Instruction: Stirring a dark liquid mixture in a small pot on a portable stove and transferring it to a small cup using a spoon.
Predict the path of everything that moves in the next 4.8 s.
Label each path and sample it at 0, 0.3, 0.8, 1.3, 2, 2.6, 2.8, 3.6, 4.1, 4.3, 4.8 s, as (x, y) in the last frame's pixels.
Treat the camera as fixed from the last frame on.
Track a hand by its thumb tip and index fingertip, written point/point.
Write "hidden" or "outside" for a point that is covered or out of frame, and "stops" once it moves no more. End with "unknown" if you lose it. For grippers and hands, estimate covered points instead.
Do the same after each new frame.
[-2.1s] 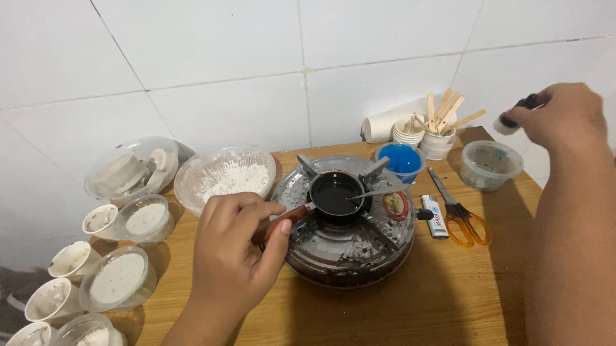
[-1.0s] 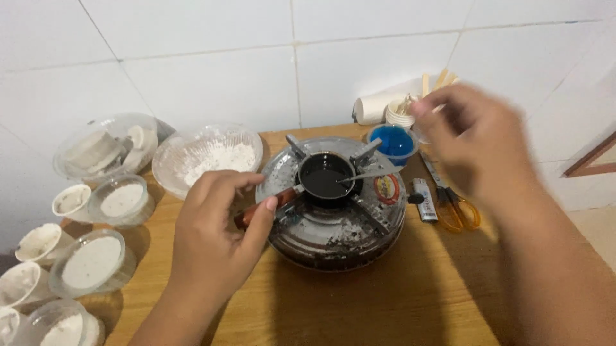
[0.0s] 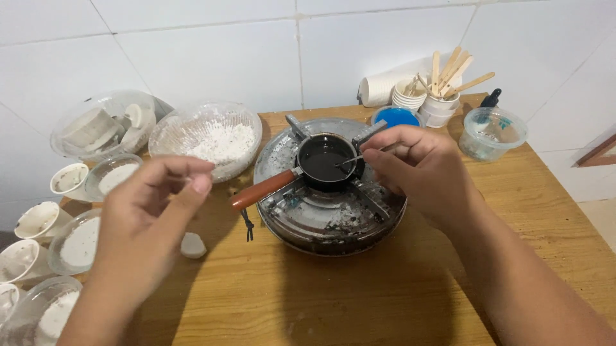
metal spoon: (356, 159) (353, 155) (347, 154) (339, 168) (335, 161) (337, 157) (337, 157) (330, 160) (333, 159) (330, 159) (338, 164)
left hand: (205, 180)/(211, 173) (237, 196)/(237, 178) (257, 205)/(259, 178) (257, 205)/(258, 179) (257, 207)/(258, 180) (259, 211)/(253, 179) (256, 210)/(251, 177) (256, 211)/(265, 178) stops
right hand: (369, 154)/(368, 154) (366, 153)/(348, 149) (393, 140)/(370, 154) (379, 156)/(356, 166) (373, 153)/(352, 158) (378, 148)/(356, 155) (380, 147)/(358, 155) (365, 160)/(345, 163) (371, 152)/(350, 160) (372, 150)/(351, 159) (378, 146)/(353, 159)

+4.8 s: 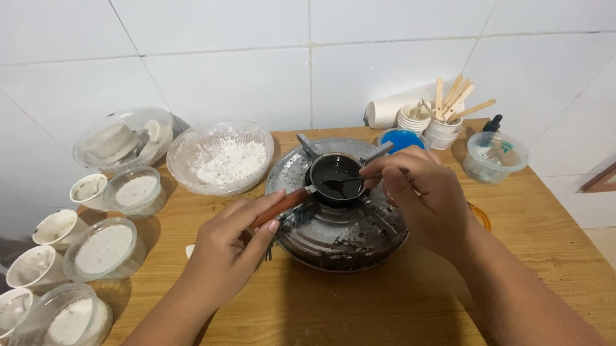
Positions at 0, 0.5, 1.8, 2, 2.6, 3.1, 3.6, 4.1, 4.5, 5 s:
metal spoon: (354, 180) (365, 174) (362, 184) (370, 164) (378, 177) (378, 164) (374, 156) (379, 177) (380, 163) (391, 142)
right hand: (388, 165)/(363, 177) (395, 164)/(378, 177) (390, 173)/(373, 183) (405, 152)/(390, 158) (396, 155)/(381, 168) (412, 141)/(394, 151) (403, 147)/(386, 148) (401, 151)/(386, 164) (415, 136)/(396, 147) (439, 126)/(418, 135)

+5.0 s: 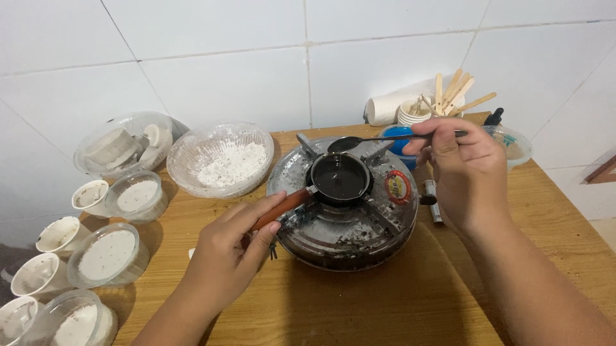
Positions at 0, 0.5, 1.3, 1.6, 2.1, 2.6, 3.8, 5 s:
metal spoon: (390, 138) (379, 172) (385, 136) (376, 148) (373, 172) (369, 143) (377, 149) (352, 181)
left hand: (275, 227)/(282, 194) (274, 228)/(281, 194) (275, 230)/(282, 195) (275, 230)/(282, 196) (275, 229)/(282, 196) (274, 230)/(271, 186) (272, 229)/(277, 192) (273, 233)/(263, 186)
right hand: (438, 121)/(417, 130) (399, 147)/(385, 161) (439, 119)/(421, 129) (419, 134)/(403, 144) (402, 141)/(389, 156) (433, 123)/(417, 137) (425, 125)/(414, 139) (401, 148)/(389, 152)

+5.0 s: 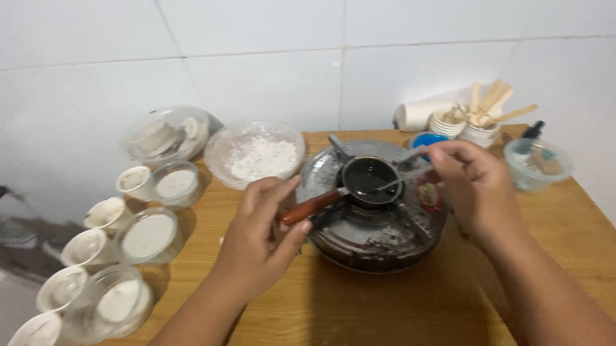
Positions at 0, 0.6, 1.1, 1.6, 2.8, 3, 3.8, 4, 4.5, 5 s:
clear plastic cup with white plaster: (114, 301) (142, 284) (159, 274) (147, 266) (260, 272) (320, 266) (354, 306) (359, 303) stops
left hand: (304, 225)/(297, 179) (184, 281)/(166, 260) (193, 295)/(168, 295) (153, 289)/(146, 303) outside/(241, 333) (311, 342)/(309, 329) outside/(352, 335) outside/(341, 320) (262, 228)/(279, 216) (273, 216)/(300, 203)
right hand: (435, 152)/(421, 156) (464, 193)/(459, 172) (454, 191)/(456, 165) unknown

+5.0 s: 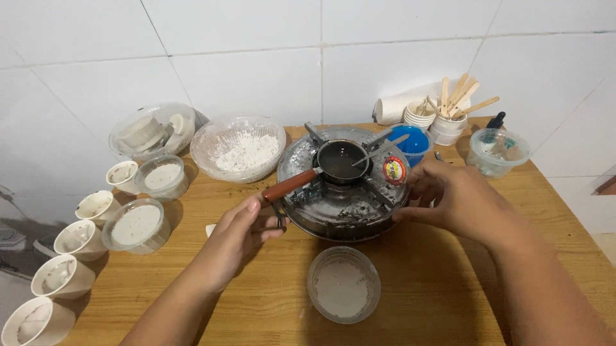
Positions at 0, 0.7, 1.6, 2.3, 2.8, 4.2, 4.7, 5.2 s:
small black pot with wooden handle: (342, 162) (339, 151) (325, 138) stops
round metal portable stove: (344, 185) (341, 173) (331, 160) stops
clear plastic cup with white plaster: (344, 284) (344, 284) (344, 284) (355, 265) (355, 228) (341, 259) (376, 220) (358, 221)
left hand: (256, 201)/(284, 191) (264, 178)/(289, 180) (276, 159)/(272, 141) (275, 170)/(261, 134) (344, 244)/(341, 190) (317, 208)/(353, 224) (297, 204)/(354, 206) (339, 223)/(335, 192)
right hand: (396, 220)/(402, 190) (391, 206)/(396, 177) (359, 238)/(360, 228) (361, 234)/(352, 223) (367, 215)/(367, 210) (344, 282)/(346, 209) (370, 252)/(367, 191) (389, 222)/(357, 180)

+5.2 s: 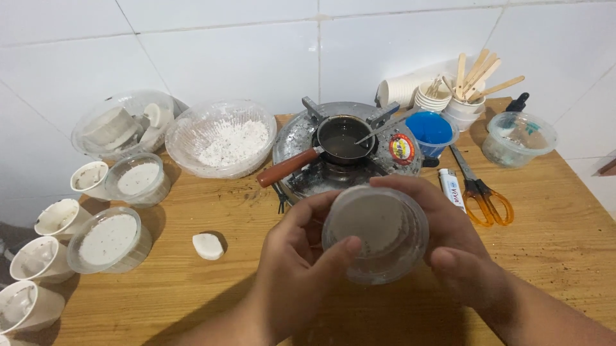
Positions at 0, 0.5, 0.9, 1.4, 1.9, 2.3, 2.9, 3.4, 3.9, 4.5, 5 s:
metal spoon: (383, 128) (383, 128) (383, 128) (383, 128) (383, 128) (383, 128) (383, 128) (394, 115) (394, 127) (386, 137) (388, 132)
small black pot with wooden handle: (345, 139) (345, 139) (345, 139) (345, 139) (345, 139) (348, 140) (344, 140) (354, 136) (345, 150) (343, 160) (350, 159)
round metal portable stove: (346, 163) (346, 163) (346, 163) (346, 163) (346, 163) (346, 163) (346, 163) (346, 163) (347, 165) (340, 151) (338, 147)
clear plastic cup with white plaster: (375, 235) (381, 245) (387, 269) (382, 290) (375, 270) stops
left hand: (356, 242)/(346, 199) (367, 261)/(361, 211) (370, 263)/(368, 236) (337, 287)/(302, 187) (277, 167)/(284, 163) (289, 164)/(264, 189) (289, 165)/(293, 197) (276, 165)/(280, 200) (247, 166)/(248, 200) (261, 168)/(264, 202) (275, 176)/(299, 200)
right hand: (430, 250)/(375, 185) (386, 248)/(390, 205) (390, 245)/(395, 228) (379, 260)/(372, 249) (383, 241)/(396, 248) (392, 244)/(420, 251) (390, 227)/(439, 242) (455, 160)/(445, 169) (401, 205)/(434, 216) (400, 179)/(442, 197) (399, 171)/(411, 190)

